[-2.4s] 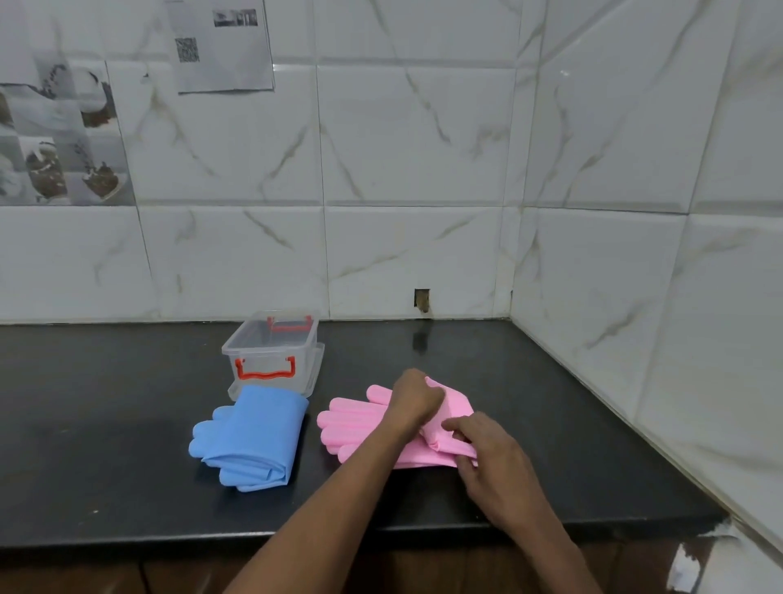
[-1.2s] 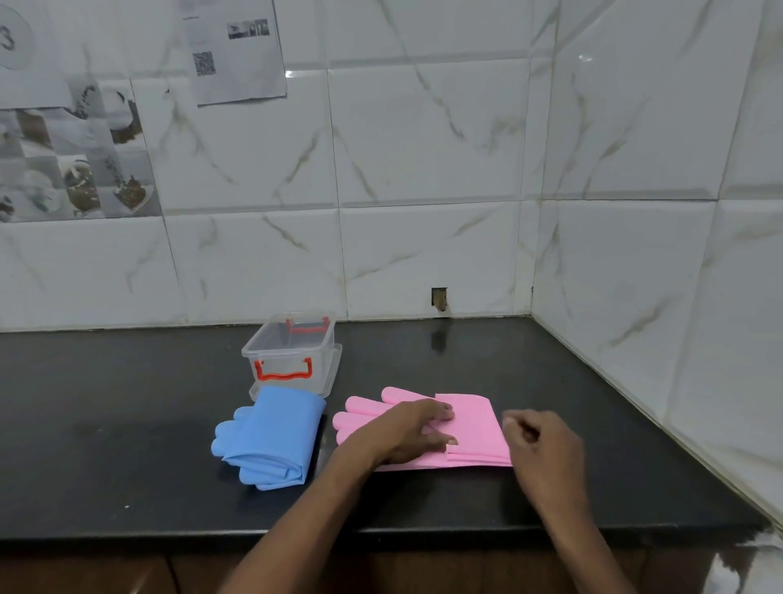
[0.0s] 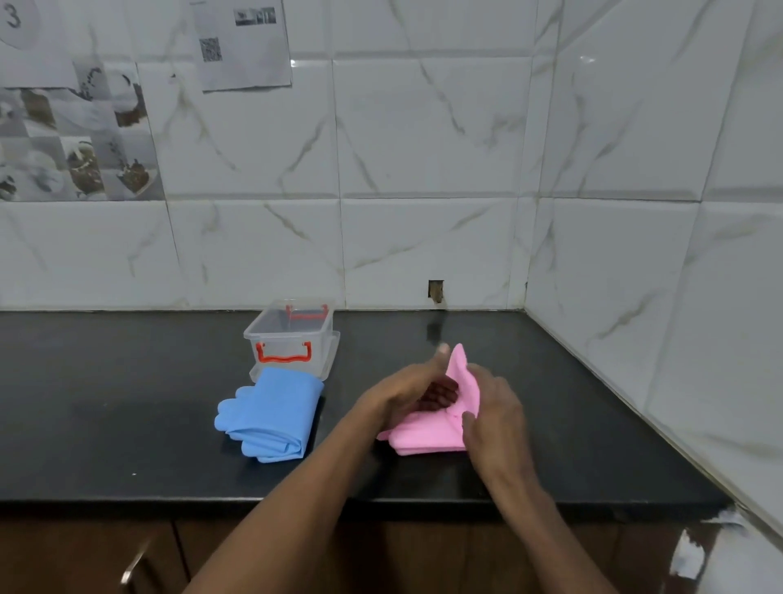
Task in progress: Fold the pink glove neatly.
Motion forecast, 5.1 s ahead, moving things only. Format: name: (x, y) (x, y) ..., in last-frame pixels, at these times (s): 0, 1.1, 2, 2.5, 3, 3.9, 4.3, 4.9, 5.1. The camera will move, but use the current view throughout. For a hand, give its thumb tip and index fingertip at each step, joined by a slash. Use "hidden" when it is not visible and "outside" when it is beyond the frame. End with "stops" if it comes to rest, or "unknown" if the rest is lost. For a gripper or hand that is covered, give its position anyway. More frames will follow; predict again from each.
pink rubber gloves: (440, 420) (412, 411) (423, 407) (414, 421) (418, 415) (413, 398) (318, 361) (269, 399) (269, 399)
left hand: (450, 348)/(458, 394) (409, 376)/(397, 401) (422, 391)/(426, 382) (404, 406)/(411, 381) (396, 411)/(387, 360) (408, 381)/(405, 373) (311, 358)/(303, 343) (263, 378)/(224, 358) (260, 373)/(244, 361)
right hand: (469, 413)/(471, 365) (440, 429)/(427, 381) (408, 439)/(407, 393) (425, 404)/(421, 378) (422, 398)/(443, 402) (418, 386)/(424, 364) (337, 347)/(337, 349) (288, 380)/(302, 353) (286, 377)/(297, 361)

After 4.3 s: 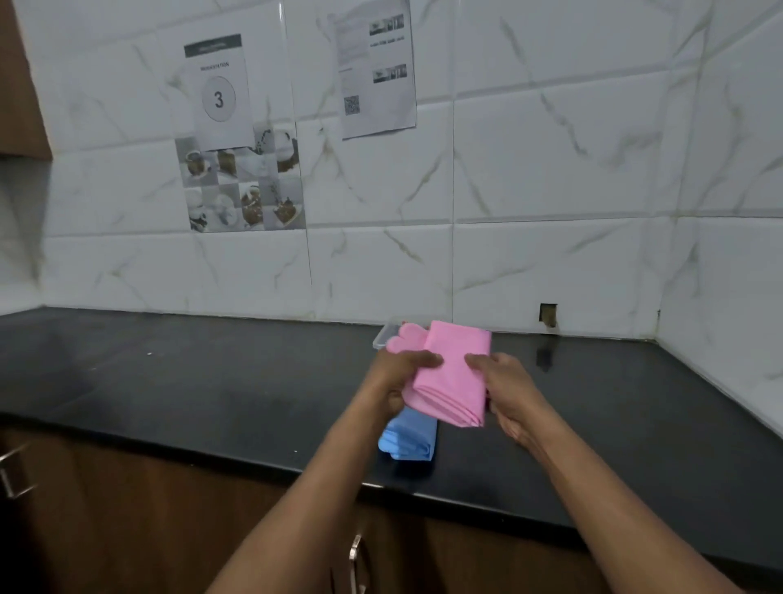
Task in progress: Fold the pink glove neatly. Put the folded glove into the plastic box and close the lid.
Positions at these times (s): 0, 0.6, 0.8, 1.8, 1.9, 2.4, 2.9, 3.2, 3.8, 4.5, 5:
pink rubber gloves: (445, 374) (396, 404) (396, 404) (402, 404) (403, 403) (382, 400) (382, 400) (382, 400) (382, 400) (384, 401) (396, 369)
clear plastic box with red latches: (387, 336) (387, 336) (387, 336) (410, 327) (417, 323) (492, 283) (566, 391) (568, 409) (561, 404) stops
left hand: (443, 369)/(432, 356) (393, 385)/(359, 364) (390, 380)/(375, 368) (416, 389)/(423, 382) (418, 387)/(423, 383) (466, 318)/(462, 334) (481, 368)/(483, 373) (486, 371)/(485, 360) (493, 355)/(495, 367) (433, 428)/(400, 417) (377, 364)/(374, 364)
right hand: (465, 362)/(462, 364) (414, 388)/(425, 366) (414, 386)/(421, 372) (429, 356)/(431, 362) (434, 354)/(436, 361) (481, 340)/(483, 345) (615, 356)/(620, 357) (628, 379)/(629, 398) (621, 382)/(624, 400) (455, 397)/(457, 418) (418, 389)/(401, 334)

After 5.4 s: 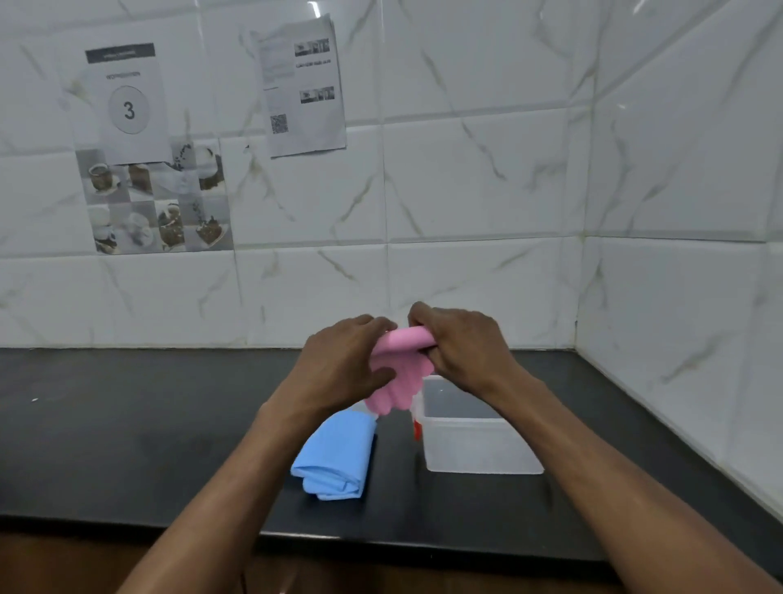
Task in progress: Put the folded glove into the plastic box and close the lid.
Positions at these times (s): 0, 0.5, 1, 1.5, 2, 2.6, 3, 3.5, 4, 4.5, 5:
pink rubber gloves: (400, 364) (484, 397) (479, 417) (481, 424) (483, 442) (483, 434) (476, 397) (459, 355) (483, 361) (485, 413) (484, 437)
left hand: (388, 364)/(394, 335) (464, 393)/(471, 378) (455, 414)/(467, 398) (470, 414)/(462, 408) (451, 423)/(459, 421) (460, 415)/(458, 412) (457, 353)/(436, 354) (460, 343)/(459, 354) (465, 359)/(464, 354) (468, 417)/(453, 412) (455, 398)/(454, 394)
right hand: (426, 342)/(419, 327) (495, 399)/(482, 375) (494, 422)/(473, 391) (491, 433)/(476, 412) (501, 429)/(495, 425) (479, 405)/(474, 404) (484, 391)/(487, 379) (479, 363)/(472, 342) (504, 357)/(508, 359) (503, 409)/(505, 390) (496, 406)/(491, 367)

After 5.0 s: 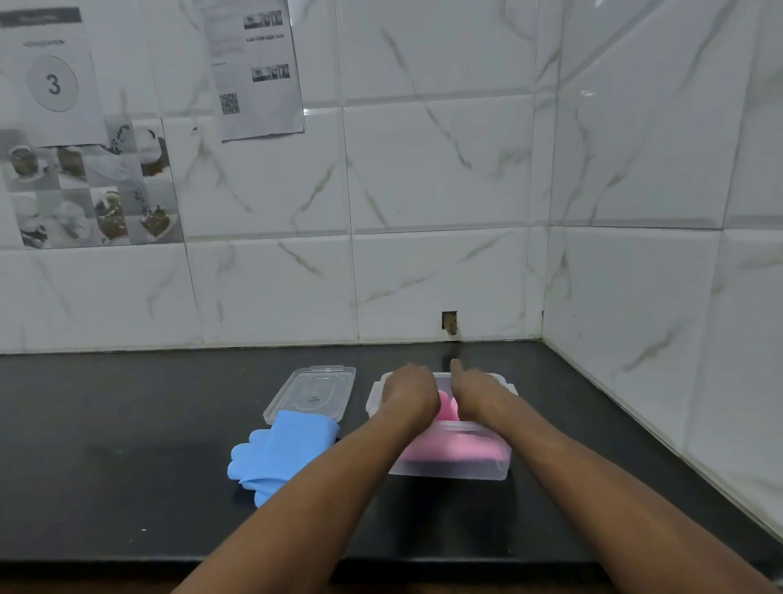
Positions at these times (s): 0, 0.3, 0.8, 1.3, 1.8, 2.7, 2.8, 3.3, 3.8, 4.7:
pink rubber gloves: (450, 436) (446, 439) (443, 446) (442, 442) (441, 444) (441, 466) stops
blue rubber gloves: (283, 452) (283, 452) (283, 452) (283, 452) (283, 452) (275, 462) (274, 461) (297, 395) (369, 398) (439, 405)
left hand: (420, 396)/(420, 392) (415, 424)/(432, 396) (416, 420)/(433, 402) (423, 412)/(424, 401) (414, 388)/(418, 388) (263, 471)/(259, 456) (261, 474)/(257, 455) (270, 421)/(297, 418) (337, 384)/(336, 370) (417, 396)/(409, 395)
right hand: (463, 403)/(458, 362) (462, 422)/(443, 399) (470, 419)/(463, 415) (479, 412)/(473, 411) (474, 417)/(469, 414) (280, 447)/(307, 439) (281, 450)/(305, 437) (309, 392)/(323, 370) (411, 376)/(400, 366) (469, 385)/(468, 391)

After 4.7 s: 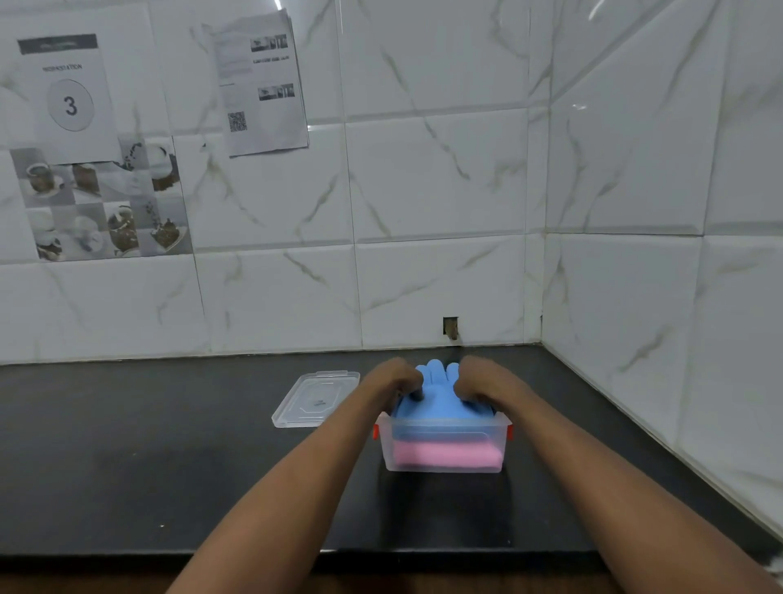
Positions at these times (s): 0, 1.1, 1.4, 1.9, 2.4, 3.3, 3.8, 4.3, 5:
blue rubber gloves: (440, 404) (444, 429) (446, 429) (445, 426) (441, 431) (446, 426) stops
clear plastic lid: (316, 399) (316, 399) (316, 399) (316, 399) (316, 399) (320, 392) (358, 303) (429, 351) (442, 396)
left hand: (419, 397)/(412, 396) (413, 410)/(411, 415) (409, 399)/(416, 390) (394, 399)/(405, 397) (399, 407)/(400, 398) (311, 419)/(320, 410) (322, 309)/(319, 305) (361, 350)/(371, 356) (371, 389)/(370, 395)
right hand: (469, 386)/(468, 391) (466, 406)/(445, 401) (467, 405)/(453, 403) (459, 389)/(457, 386) (453, 414)/(456, 409) (517, 396)/(518, 427) (532, 356)/(526, 349) (492, 339)/(491, 352) (502, 375)/(510, 390)

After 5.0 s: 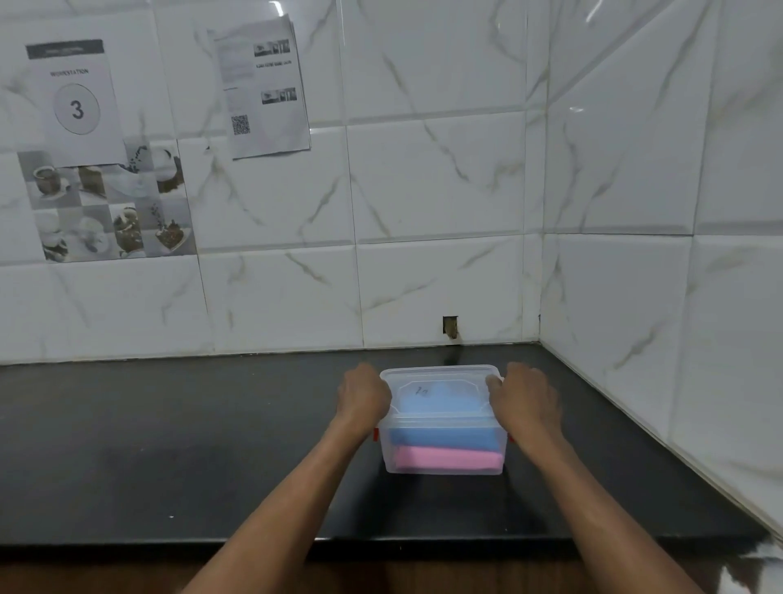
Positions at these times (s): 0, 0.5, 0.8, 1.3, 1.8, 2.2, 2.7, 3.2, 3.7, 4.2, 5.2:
left hand: (372, 385)/(372, 391) (383, 385)/(390, 370) (393, 378)/(390, 371) (472, 403)/(446, 367) (478, 404)/(454, 365) (476, 404)/(455, 364) (461, 371)/(448, 365) (391, 397)/(390, 421) (386, 401)/(385, 400) (382, 400)/(387, 398) (371, 384)/(382, 383)
right hand: (499, 371)/(508, 385) (505, 386)/(504, 389) (504, 385)/(505, 393) (496, 382)/(494, 384) (495, 385)/(495, 411) (504, 387)/(501, 397) (474, 384)/(464, 370) (470, 386)/(463, 391) (469, 384)/(463, 390) (467, 384)/(460, 386) (493, 368)/(500, 345)

